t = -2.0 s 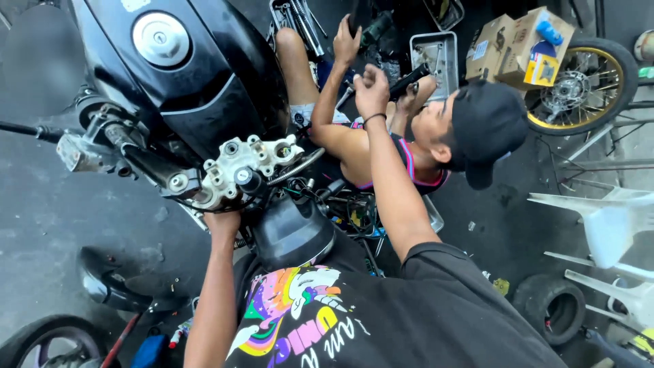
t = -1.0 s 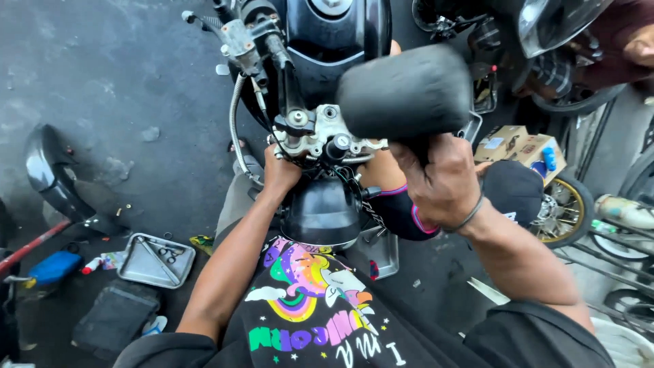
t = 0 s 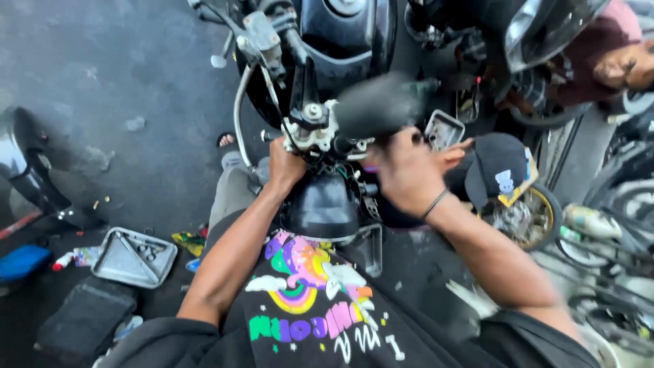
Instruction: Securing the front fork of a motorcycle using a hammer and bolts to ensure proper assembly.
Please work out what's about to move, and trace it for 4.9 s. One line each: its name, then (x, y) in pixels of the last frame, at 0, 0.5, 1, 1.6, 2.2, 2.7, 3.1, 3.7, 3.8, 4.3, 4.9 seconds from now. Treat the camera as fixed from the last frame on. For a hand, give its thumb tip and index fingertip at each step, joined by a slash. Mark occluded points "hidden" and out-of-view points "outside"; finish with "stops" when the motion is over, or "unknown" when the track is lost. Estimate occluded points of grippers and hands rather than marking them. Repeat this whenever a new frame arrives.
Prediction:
black rubber mallet: (380, 110) (405, 97) (393, 113) (363, 133) (301, 9) (235, 43) (224, 49) (222, 47) (220, 45) (219, 44) (357, 97)
clip-on handlebar with brake lever and mirror: (276, 25) (276, 25) (276, 25) (276, 25) (271, 48) (240, 99) (232, 105) (229, 106) (230, 104) (221, 107) (218, 91)
front fork with silver triple clamp: (325, 129) (334, 129) (333, 132) (316, 141) (327, 133) (330, 135) (324, 137) (336, 140) (337, 139) (323, 146) (333, 137)
left hand: (302, 147)/(302, 153) (302, 147)/(301, 153) (302, 149)/(300, 156) (305, 152)/(301, 159) (301, 155)/(301, 156) (304, 153)/(294, 163) (298, 165)/(284, 123) (301, 144)/(302, 111) (301, 138)/(301, 113) (306, 131)/(291, 111) (320, 132)/(297, 105)
right hand: (387, 138)/(399, 133) (380, 139)/(390, 129) (378, 154)/(382, 143) (375, 148)/(383, 130) (289, 82)/(311, 60) (282, 109)/(287, 79) (278, 115)/(274, 84) (271, 114)/(272, 86) (273, 110)/(271, 86) (267, 116)/(274, 92) (368, 141)/(371, 127)

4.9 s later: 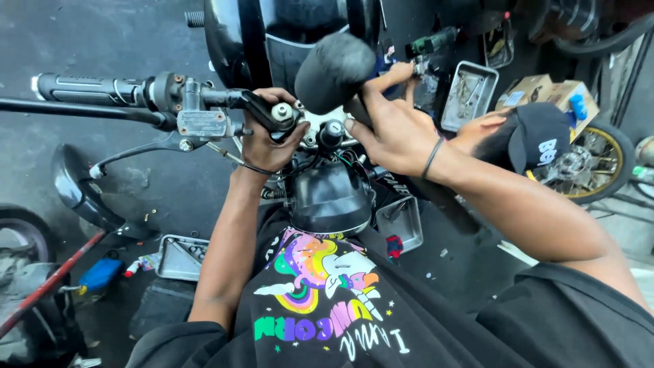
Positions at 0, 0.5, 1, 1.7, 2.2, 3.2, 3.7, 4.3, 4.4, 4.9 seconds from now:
black rubber mallet: (335, 78) (322, 67) (318, 64) (313, 66) (315, 73) (319, 72) (329, 65) (326, 75) (323, 81) (420, 30)
clip-on handlebar with brake lever and mirror: (189, 102) (189, 104) (195, 113) (192, 128) (203, 144) (206, 145) (219, 129) (217, 128) (218, 128) (208, 125)
left hand: (308, 121)/(276, 98) (306, 119)/(277, 102) (310, 119)/(279, 103) (303, 119)/(272, 101) (307, 119)/(279, 105) (309, 151)/(270, 117) (306, 139)/(285, 106) (303, 134)/(281, 105) (301, 134)/(280, 106) (296, 137)/(279, 108)
right hand: (355, 124)/(358, 108) (348, 117)/(354, 105) (342, 114)/(350, 101) (340, 109)/(347, 96) (343, 114)/(348, 98) (352, 114)/(359, 101) (350, 105)/(357, 99) (350, 113)/(356, 106) (348, 114)/(354, 104) (391, 86)/(405, 85)

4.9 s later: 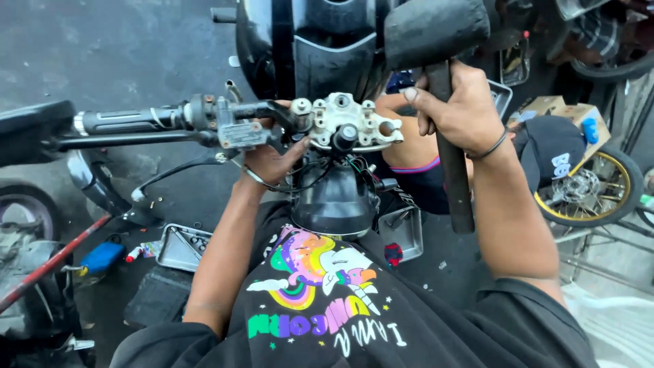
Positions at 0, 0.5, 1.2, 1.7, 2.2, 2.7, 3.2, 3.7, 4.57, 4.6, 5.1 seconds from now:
black rubber mallet: (436, 43) (427, 112) (434, 105) (432, 104) (431, 101) (431, 99) (428, 97) (429, 93) (427, 92) (428, 93) (426, 98)
clip-on handlebar with brake lever and mirror: (225, 119) (213, 118) (218, 113) (216, 113) (220, 117) (224, 122) (221, 130) (234, 131) (256, 109) (256, 110) (225, 121)
left hand: (308, 137)/(294, 107) (305, 138)/(283, 102) (308, 140)/(289, 106) (282, 114)/(279, 97) (277, 115)/(280, 103) (301, 164)/(283, 143) (300, 156)/(298, 158) (300, 163)/(285, 144) (273, 145)/(265, 134) (263, 144)/(256, 133) (216, 179)/(199, 108)
right hand: (404, 95)/(418, 94) (382, 156)/(405, 141) (390, 144)/(411, 132) (391, 144)/(411, 132) (391, 140)/(411, 127) (391, 143)/(411, 128) (393, 142)/(412, 126) (398, 139)/(415, 123) (397, 137)/(412, 117) (398, 136)/(413, 118) (399, 141)/(417, 122)

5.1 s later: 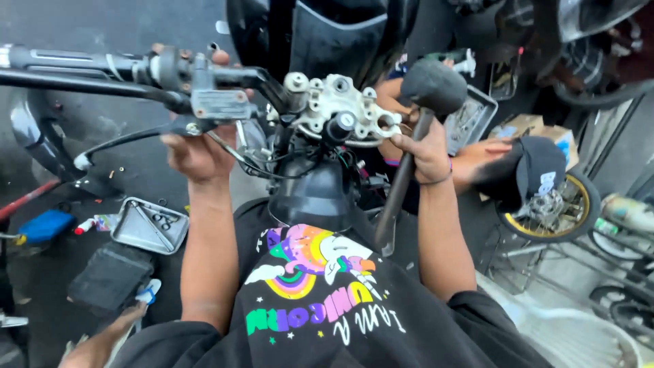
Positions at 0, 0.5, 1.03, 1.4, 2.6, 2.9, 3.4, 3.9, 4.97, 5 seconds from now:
black rubber mallet: (432, 91) (435, 95) (434, 91) (436, 87) (433, 89) (448, 115) (337, 201) (334, 198) (330, 188) (331, 186)
clip-on handlebar with brake lever and mirror: (202, 80) (211, 73) (211, 73) (212, 70) (199, 72) (199, 71) (194, 71) stops
left hand: (184, 148)/(172, 59) (147, 86)/(174, 39) (124, 78)/(178, 42) (123, 75)/(178, 42) (239, 118)/(216, 94) (242, 119)/(194, 92) (263, 126)/(199, 92) (268, 125)/(195, 96) (331, 153)/(324, 149) (330, 151)/(324, 148)
right hand: (396, 133)/(418, 116) (389, 141)/(410, 125) (390, 138)/(409, 124) (390, 137)/(410, 122) (385, 132)/(406, 116) (389, 146)/(415, 143) (340, 202)/(340, 184) (341, 208)/(327, 160) (348, 198)/(342, 180) (349, 196)/(343, 179)

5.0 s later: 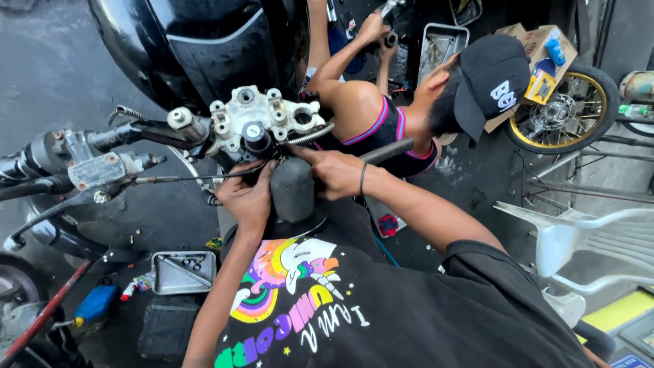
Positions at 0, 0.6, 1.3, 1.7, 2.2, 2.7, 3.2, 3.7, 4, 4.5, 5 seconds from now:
black rubber mallet: (293, 189) (324, 164) (330, 153) (312, 89) (201, 23) (165, 47) (175, 67) (179, 70) (177, 74) (177, 85) (168, 74)
clip-on handlebar with brake lever and mirror: (80, 151) (80, 151) (104, 140) (91, 141) (76, 147) (95, 140) (93, 144) (74, 149) (61, 152) (66, 163) (56, 146)
front fork with silver triple clamp: (253, 117) (253, 117) (253, 117) (253, 117) (253, 117) (239, 127) (246, 134) (247, 138) (246, 139) (243, 142) (239, 136)
left hand: (271, 161)/(263, 160) (272, 168)/(256, 173) (190, 158)/(166, 149) (165, 167)/(125, 143) (82, 218)/(104, 120) (45, 218)/(54, 162) (2, 251)/outside outside outside outside outside
right hand: (314, 193)/(303, 178) (322, 179)/(319, 164) (312, 171)/(319, 157) (307, 122)/(310, 110) (207, 102)/(232, 111) (181, 116)/(190, 98) (198, 126)/(221, 101) (198, 128)/(213, 105) (202, 131)/(228, 105) (207, 124)/(218, 109) (205, 123)/(219, 103)

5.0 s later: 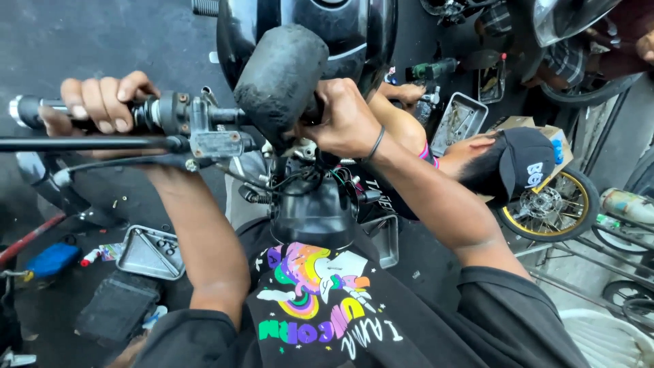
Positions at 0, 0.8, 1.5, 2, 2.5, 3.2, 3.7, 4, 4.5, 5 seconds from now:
black rubber mallet: (283, 84) (285, 94) (289, 89) (317, 66) (275, 76) (273, 68) (273, 73) (278, 80) (272, 72) (278, 86)
clip-on handlebar with brake lever and mirror: (199, 121) (210, 145) (204, 139) (202, 133) (200, 136) (185, 130) (174, 119) (179, 115) (178, 117) (184, 94)
front fork with silver triple clamp: (305, 151) (307, 157) (310, 154) (317, 139) (311, 146) (305, 151) (300, 151) stops
left hand: (47, 132)/(86, 143) (63, 168)/(95, 175) (123, 171)/(122, 122) (72, 153)/(43, 108) (133, 146)/(131, 147) (150, 131)/(129, 126) (120, 114)/(128, 97) (150, 109)/(140, 96) (128, 116)/(133, 100) (135, 70)/(159, 65)
right hand: (293, 134)/(317, 121) (298, 133)/(321, 125) (294, 133)/(308, 121) (316, 123)/(301, 108) (307, 128)/(302, 119) (297, 126)/(293, 118) (306, 130)/(299, 125) (304, 138)/(286, 123) (303, 132)/(288, 120) (314, 138)/(302, 129)

